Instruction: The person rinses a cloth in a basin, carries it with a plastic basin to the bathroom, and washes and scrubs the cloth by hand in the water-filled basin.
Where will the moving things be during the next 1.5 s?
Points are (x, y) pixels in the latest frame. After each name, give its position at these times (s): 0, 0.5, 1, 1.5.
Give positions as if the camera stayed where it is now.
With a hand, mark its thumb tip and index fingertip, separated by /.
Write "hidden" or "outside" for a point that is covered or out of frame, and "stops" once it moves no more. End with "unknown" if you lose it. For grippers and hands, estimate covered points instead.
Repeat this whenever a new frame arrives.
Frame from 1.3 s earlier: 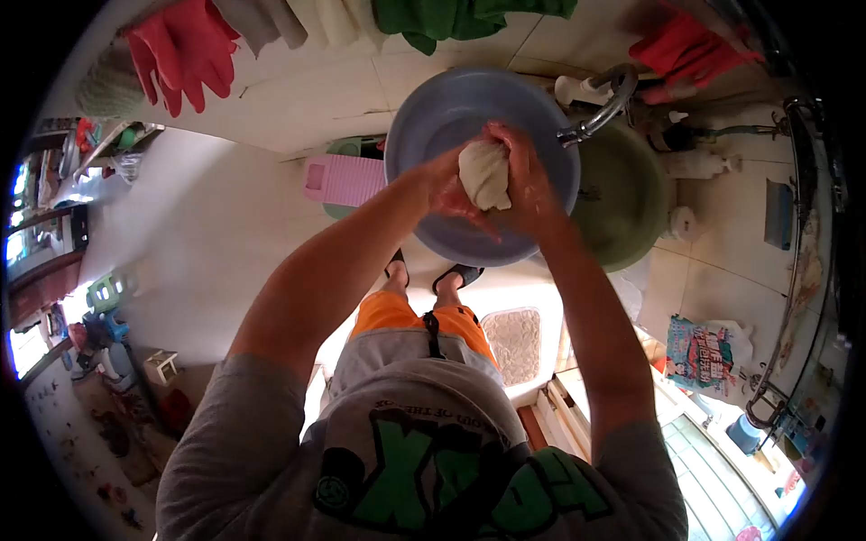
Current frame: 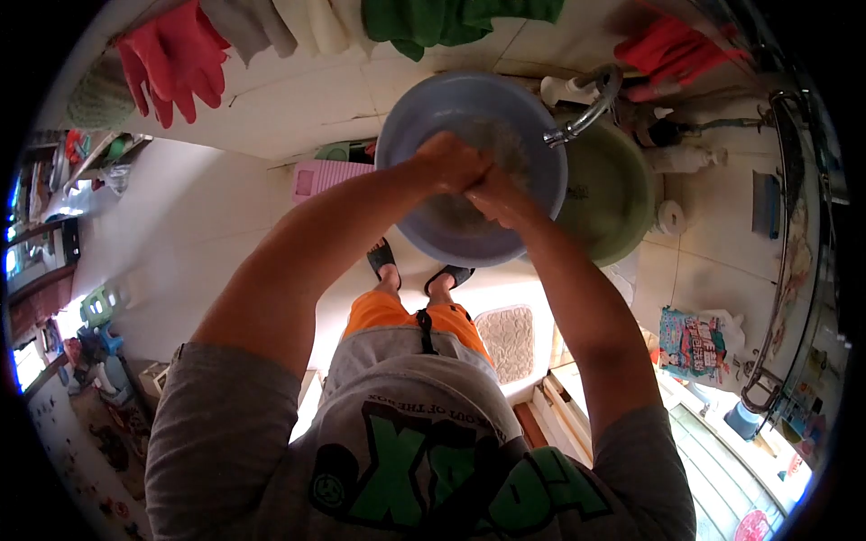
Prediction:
white cloth: hidden (483, 141) (440, 191) (593, 335)
blue plastic basin: (471, 168) (471, 168) (494, 204) (584, 373)
left hand: (471, 176)/(474, 162) (465, 162)/(462, 131) (441, 212)/(431, 179) (584, 353)/(601, 328)
right hand: (464, 193)/(466, 178) (526, 182)/(534, 172) (547, 255)/(537, 250) (587, 419)/(580, 411)

